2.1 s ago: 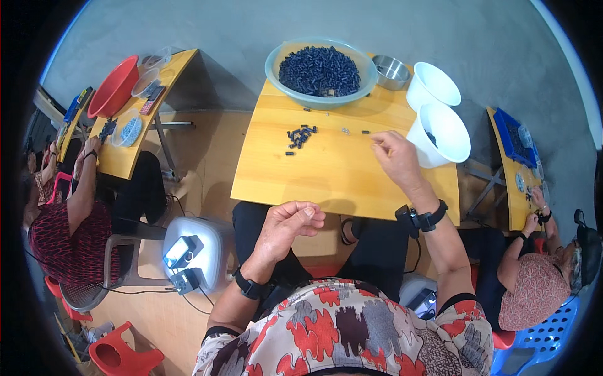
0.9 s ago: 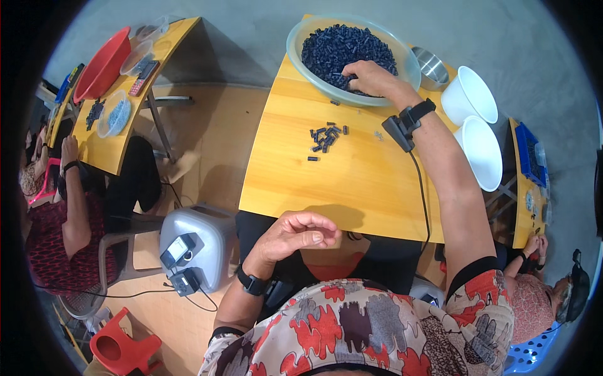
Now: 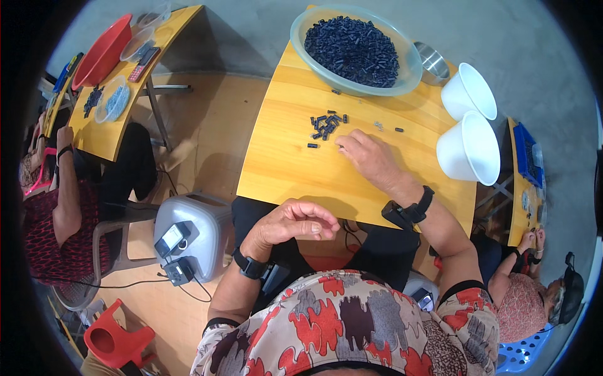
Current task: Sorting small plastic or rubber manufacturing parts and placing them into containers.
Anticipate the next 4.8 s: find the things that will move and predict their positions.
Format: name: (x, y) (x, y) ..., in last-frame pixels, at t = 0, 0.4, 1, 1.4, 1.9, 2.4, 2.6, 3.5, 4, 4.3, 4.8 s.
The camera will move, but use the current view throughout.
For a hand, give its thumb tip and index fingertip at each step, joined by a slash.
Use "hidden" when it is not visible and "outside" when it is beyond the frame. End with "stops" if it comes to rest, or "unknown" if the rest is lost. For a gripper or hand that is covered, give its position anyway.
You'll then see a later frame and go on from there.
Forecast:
left hand: (320, 229)/(333, 224) (318, 222)/(330, 217) (301, 165)/(305, 153) (305, 165)/(310, 154) (305, 168)/(311, 156) (322, 201)/(320, 167) (324, 198)/(325, 159) (311, 174)/(309, 155) stops
right hand: (343, 156)/(341, 147) (347, 145)/(341, 132) (362, 137)/(359, 122) (318, 129)/(325, 96) (338, 131)/(349, 105) (352, 143)/(358, 120) (389, 130)/(391, 117) (464, 105)/(463, 98) (447, 110)/(444, 99) (445, 103)/(443, 96) (453, 97)/(449, 94)

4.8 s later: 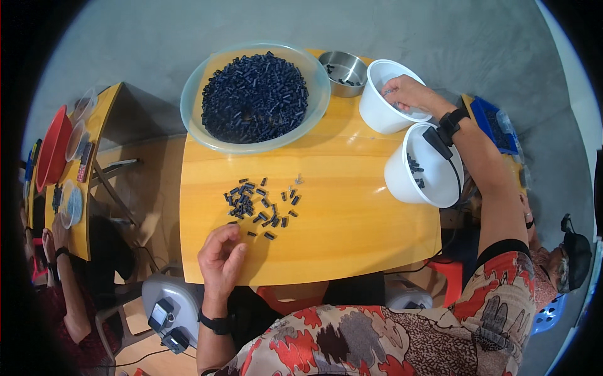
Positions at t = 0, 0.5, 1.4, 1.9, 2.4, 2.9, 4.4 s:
white plastic tub: (423, 166) (423, 166) (423, 166) (423, 166) (420, 166) (412, 158) (408, 161)
bunch of tiny grey springs: (392, 95) (404, 90) (322, 189) (312, 192) stops
left hand: (242, 248)/(236, 233) (242, 244)/(238, 232) (249, 238)/(244, 227) stops
right hand: (387, 103)/(383, 100) (399, 93)/(396, 91) (321, 201)/(318, 192) (317, 196)/(314, 188) (410, 197)/(417, 179) (409, 194)/(408, 179) (294, 219)/(291, 214)

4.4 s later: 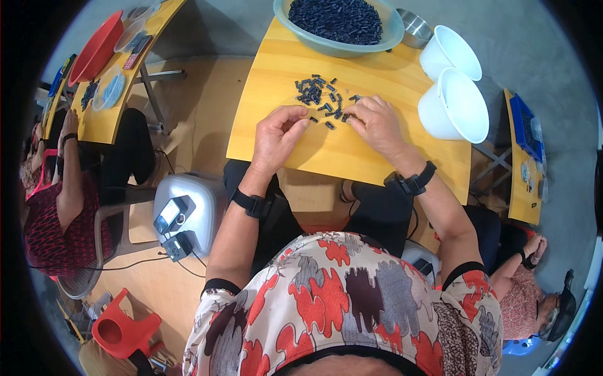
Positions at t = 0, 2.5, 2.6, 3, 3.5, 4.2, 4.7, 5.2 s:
dark blue plastic sleeve: (345, 118) (338, 178) (338, 178) (337, 177) (335, 173) (328, 169) (330, 169) (336, 170)
tiny grey spring: hidden hidden hidden hidden hidden (391, 131) (394, 139) (380, 147)
left hand: (304, 124)/(303, 116) (334, 184)/(338, 179) (333, 184)/(337, 180) (332, 183)/(336, 178) (330, 179)/(334, 173) (322, 175)/(328, 169) (325, 176)/(330, 170) (331, 177)/(336, 169)
right hand: (350, 124)/(349, 117) (394, 126)/(395, 121) (392, 126)/(393, 121) (388, 122)/(390, 119) (390, 119)/(392, 118) (401, 124)/(393, 125) (398, 144)/(398, 140) (383, 149)/(382, 145)

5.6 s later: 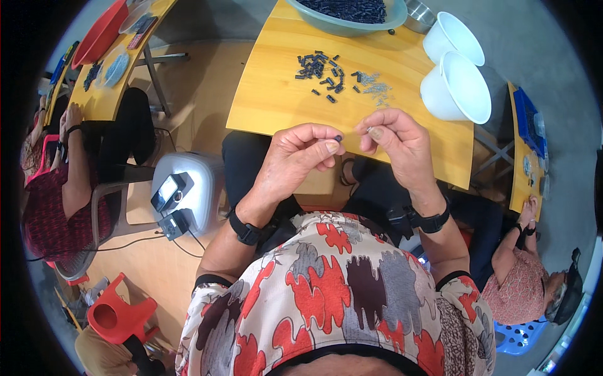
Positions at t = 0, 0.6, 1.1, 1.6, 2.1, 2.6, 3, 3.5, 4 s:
dark blue plastic sleeve: (337, 139) (340, 146) (333, 140) (315, 140) (310, 138) (304, 133) (317, 132) (338, 140) (335, 142)
tiny grey spring: (359, 131) (343, 143) (335, 139) hidden hidden hidden hidden hidden hidden
dark blue plastic insert: (316, 92) (316, 92) (316, 92) (316, 92) (316, 92) (301, 94) (337, 113) (342, 131) (339, 138)
left hand: (331, 146)/(337, 139) (336, 152)/(343, 144) (326, 146)/(333, 138) (309, 147)/(316, 141) (304, 146)/(310, 139) (297, 141)/(305, 134) (309, 141)/(316, 132) (330, 148)/(339, 142) (331, 150)/(338, 144)
right hand: (371, 130)/(365, 125) (348, 146)/(344, 141) (347, 144)/(342, 133) (341, 108)/(345, 104) (325, 99)/(328, 94) (303, 99)/(304, 97) (339, 112)/(332, 104) (351, 132)/(346, 121) (344, 141)/(344, 132)

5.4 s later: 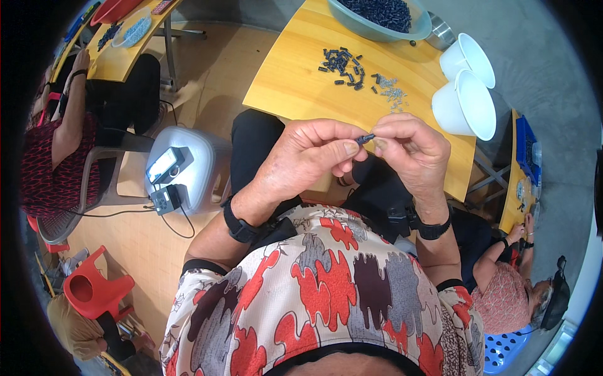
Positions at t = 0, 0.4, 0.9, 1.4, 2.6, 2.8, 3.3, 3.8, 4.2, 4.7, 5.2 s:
dark blue plastic sleeve: (360, 141) (356, 143) (355, 143) (349, 143) (350, 142) (352, 142) (350, 140) (352, 139) (354, 135) stops
dark blue plastic insert: (369, 137) (363, 141) (357, 141) (349, 140) (352, 139) (352, 139) (353, 135) (354, 137) hidden hidden hidden
left hand: (352, 145)/(364, 138) (350, 151)/(360, 141) (345, 148)/(360, 150) (339, 145)/(356, 147) (341, 144)/(353, 149) (341, 145)/(354, 150) (343, 140)/(358, 147) (345, 138)/(359, 152) (348, 135)/(360, 149) stops
right hand: (377, 141)/(378, 133) (376, 141)/(373, 134) (373, 138)/(369, 134) (365, 137)/(360, 132) (361, 141)/(358, 134) (359, 143)/(356, 136) (347, 153)/(358, 131) (347, 153)/(359, 129) (349, 147)/(360, 129) (348, 146)/(359, 123) (349, 146)/(360, 128)

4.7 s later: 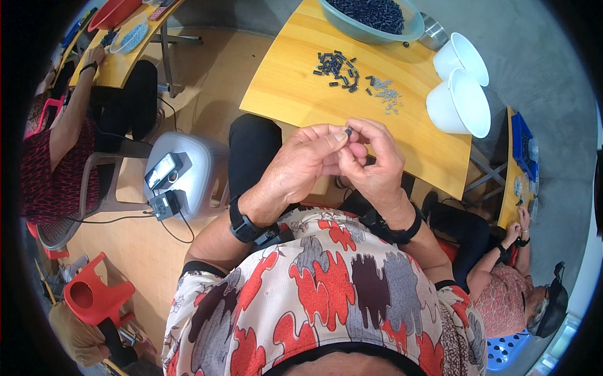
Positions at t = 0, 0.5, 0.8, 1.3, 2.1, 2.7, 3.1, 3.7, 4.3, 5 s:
dark blue plastic sleeve: (334, 84) (334, 84) (334, 84) (334, 84) (334, 84) (334, 84) (333, 85) (348, 110) (359, 131) (351, 150)
left hand: (339, 131)/(355, 143) (340, 136)/(355, 147) (341, 137)/(355, 148) (341, 132)/(352, 144) (330, 130)/(343, 138) (322, 127)/(335, 134) (323, 128)/(336, 135) (322, 122)/(330, 117) (345, 136)/(349, 126) (342, 156)/(346, 156)
right hand: (344, 148)/(354, 124) (344, 148)/(355, 130) (345, 148)/(355, 132) (345, 145)/(351, 130) (468, 101)/(474, 90) (368, 95)/(368, 92) (342, 95)/(343, 88) (348, 117)/(344, 112) (359, 138)/(367, 118) (353, 154)/(353, 146)

